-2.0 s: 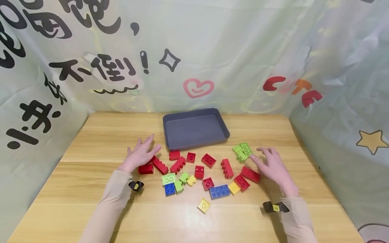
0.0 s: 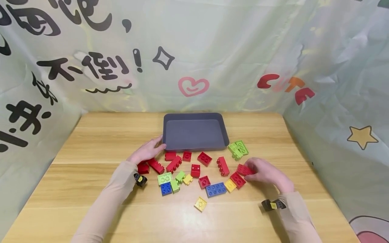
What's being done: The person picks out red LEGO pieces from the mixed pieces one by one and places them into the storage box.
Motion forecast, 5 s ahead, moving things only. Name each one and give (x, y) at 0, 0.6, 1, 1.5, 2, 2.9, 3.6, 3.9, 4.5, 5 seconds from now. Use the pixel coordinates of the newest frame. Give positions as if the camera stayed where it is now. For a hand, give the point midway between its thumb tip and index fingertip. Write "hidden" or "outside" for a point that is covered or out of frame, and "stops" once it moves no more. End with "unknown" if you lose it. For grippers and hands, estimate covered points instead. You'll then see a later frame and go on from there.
long red LEGO brick: (246, 171) (247, 163) (242, 149) (235, 133) (226, 129) (214, 133) (216, 136) stops
right hand: (248, 176) (251, 168) (246, 154) (239, 136) (228, 131) (218, 135) (220, 141) (220, 142) (219, 143) (219, 138)

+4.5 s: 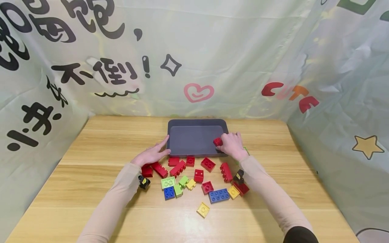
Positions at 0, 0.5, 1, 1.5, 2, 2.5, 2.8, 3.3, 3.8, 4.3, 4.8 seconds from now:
right hand: (223, 148) (223, 143) (230, 134) (231, 138) (233, 139) stops

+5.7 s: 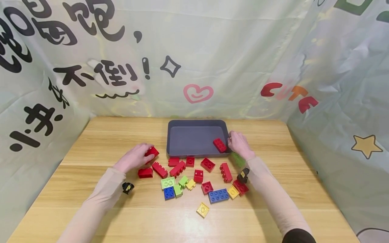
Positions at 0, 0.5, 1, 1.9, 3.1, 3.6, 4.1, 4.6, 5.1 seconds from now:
long red LEGO brick: (152, 153) (158, 146) (167, 141) (177, 141) (178, 143) (176, 145) stops
left hand: (157, 152) (164, 141) (174, 137) (180, 140) (181, 146) (182, 145) (182, 142) (173, 144) (160, 150)

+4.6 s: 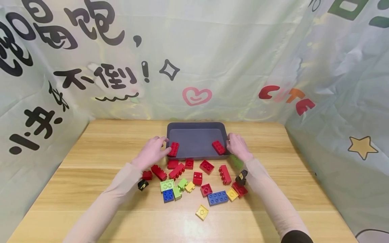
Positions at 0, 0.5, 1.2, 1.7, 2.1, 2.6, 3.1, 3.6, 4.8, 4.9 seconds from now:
long red LEGO brick: (159, 172) (159, 172) (159, 172) (159, 172) (159, 172) (159, 172) (159, 170) (157, 165) (160, 146) (161, 144)
left hand: (172, 146) (159, 152) (158, 166) (164, 170) (165, 172) (166, 173) (165, 172) (162, 166) (164, 147) (165, 146)

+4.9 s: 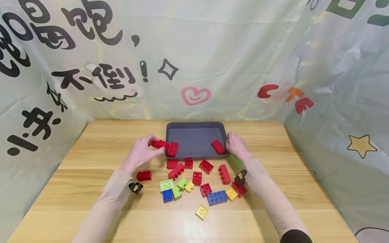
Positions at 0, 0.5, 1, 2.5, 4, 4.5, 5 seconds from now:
long red LEGO brick: (160, 144) (168, 137) (178, 132) (180, 133) (176, 130) stops
left hand: (164, 146) (172, 138) (181, 134) (180, 136) (178, 133) (166, 131) unknown
right hand: (231, 142) (231, 142) (231, 142) (231, 142) (231, 142) (230, 139) (228, 157)

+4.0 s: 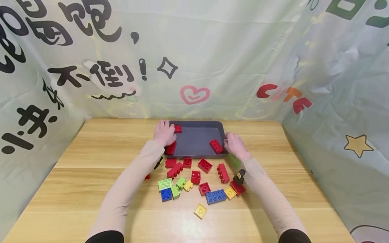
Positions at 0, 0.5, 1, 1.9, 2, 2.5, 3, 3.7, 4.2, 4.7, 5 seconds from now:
long red LEGO brick: (222, 173) (222, 173) (222, 173) (222, 173) (222, 173) (222, 173) (223, 172) (221, 167) (222, 161) (223, 143) (223, 136)
left hand: (176, 132) (165, 130) unknown
right hand: (230, 142) (229, 138) (227, 156) (222, 173) (222, 173) (221, 174) (221, 174) (220, 165) (220, 159) (223, 139) (223, 132)

